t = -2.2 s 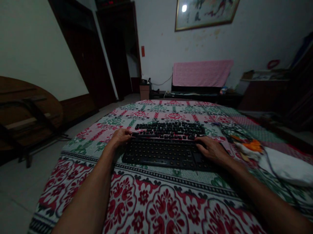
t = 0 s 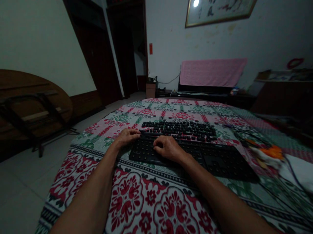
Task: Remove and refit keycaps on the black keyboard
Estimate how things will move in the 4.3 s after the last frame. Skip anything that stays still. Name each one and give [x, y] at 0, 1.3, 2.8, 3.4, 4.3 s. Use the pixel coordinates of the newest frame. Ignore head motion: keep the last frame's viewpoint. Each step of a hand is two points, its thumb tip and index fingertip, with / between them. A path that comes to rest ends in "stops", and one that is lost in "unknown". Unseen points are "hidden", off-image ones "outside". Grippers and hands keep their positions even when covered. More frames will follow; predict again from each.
small black keycap: [155, 146] [136, 153] [132, 156] stops
right hand: [156, 148]/[154, 147] [139, 153]/[136, 152] [134, 156]/[132, 157] [134, 155]/[133, 157] [136, 157]/[133, 161]

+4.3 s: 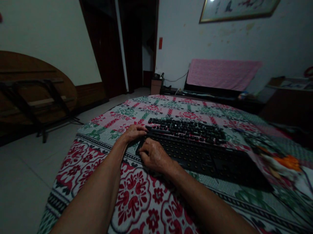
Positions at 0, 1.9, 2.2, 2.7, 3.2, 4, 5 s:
small black keycap: hidden [148, 128] [148, 128] [147, 128] [148, 128] [156, 131] [150, 148]
left hand: [146, 134]/[147, 132] [145, 128]/[144, 130] [145, 130]/[144, 131] [146, 130]/[146, 128] [146, 130]/[146, 130] [156, 131]/[155, 131] [150, 133]/[152, 132]
right hand: [143, 153]/[140, 156] [162, 139]/[159, 138] [163, 139]/[159, 138] [162, 139]/[159, 139] [162, 139]/[159, 139] [159, 132]/[156, 131] [155, 149]/[150, 149]

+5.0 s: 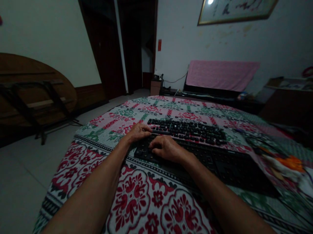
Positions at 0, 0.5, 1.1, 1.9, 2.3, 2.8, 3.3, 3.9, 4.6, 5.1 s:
small black keycap: [150, 149] [151, 152] [146, 154] [145, 154] [146, 154] [145, 155] [145, 155] [146, 154] [145, 154] [148, 156]
right hand: [155, 150]/[150, 149] [154, 154]/[150, 149] [150, 155]/[146, 154] [148, 156]/[145, 156] [149, 155]/[145, 155] [148, 156]/[145, 156] [148, 156]/[145, 156] [149, 155]/[147, 156] [150, 154]/[147, 155] [151, 155]/[149, 157]

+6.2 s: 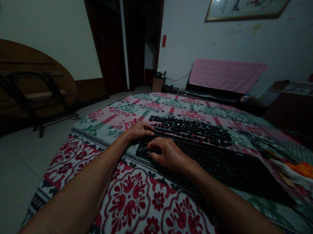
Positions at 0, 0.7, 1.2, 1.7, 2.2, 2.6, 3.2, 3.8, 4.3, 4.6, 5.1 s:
small black keycap: hidden hidden hidden hidden [151, 127] [151, 127] [149, 126] [169, 127] [163, 130] [160, 147] [158, 153]
left hand: [154, 135]/[155, 132] [154, 135]/[155, 131] [153, 135]/[154, 131] [152, 133]/[153, 131] [148, 125]/[148, 124] [150, 128]/[151, 125] [148, 127]/[148, 128] [165, 126]/[166, 128] [160, 130]/[162, 129] [161, 133]/[164, 134] [151, 131]/[152, 131]
right hand: [153, 154]/[149, 152] [152, 154]/[146, 152] [153, 153]/[147, 155] [155, 153]/[147, 156] [172, 136]/[167, 134] [172, 136]/[167, 135] [172, 136]/[167, 135] [171, 127]/[167, 131] [167, 135]/[165, 134] [163, 149]/[158, 147] [161, 156]/[156, 152]

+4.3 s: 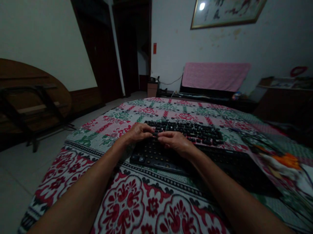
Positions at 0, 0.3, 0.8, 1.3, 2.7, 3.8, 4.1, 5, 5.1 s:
small black keycap: [156, 135] [153, 151] [150, 158] [148, 160] stops
left hand: [152, 135]/[155, 133] [154, 138]/[157, 138] [144, 137]/[146, 136] [146, 137]/[146, 137] [145, 137]/[146, 137] [145, 137]/[146, 136] [142, 132]/[143, 131] [149, 134]/[150, 133] [149, 135]/[150, 134]
right hand: [159, 140]/[157, 138] [155, 154]/[151, 152] [154, 161]/[149, 157] [151, 161]/[147, 159] [150, 162]/[148, 161] [151, 161]/[148, 163] [164, 146]/[160, 148] [174, 141]/[170, 140] [174, 141]/[171, 140]

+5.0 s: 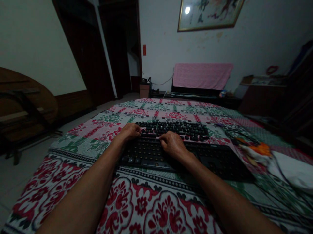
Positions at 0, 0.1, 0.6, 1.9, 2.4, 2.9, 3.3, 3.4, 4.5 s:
long black spacebar keycap: [149, 135] [149, 135] [150, 131] [152, 156] [152, 158] [152, 160] stops
left hand: [139, 135]/[141, 134] [140, 135]/[140, 135] [142, 133]/[141, 132] [148, 156]/[149, 155] [148, 159]/[150, 158] [148, 160]/[150, 159] [147, 160]/[149, 159] [147, 160]/[149, 159] [146, 162]/[147, 160]
right hand: [163, 140]/[160, 139] [163, 140]/[160, 139] [161, 136]/[157, 131] [162, 164]/[159, 160] [163, 166]/[159, 161] [163, 166]/[160, 161] [163, 166]/[159, 162] stops

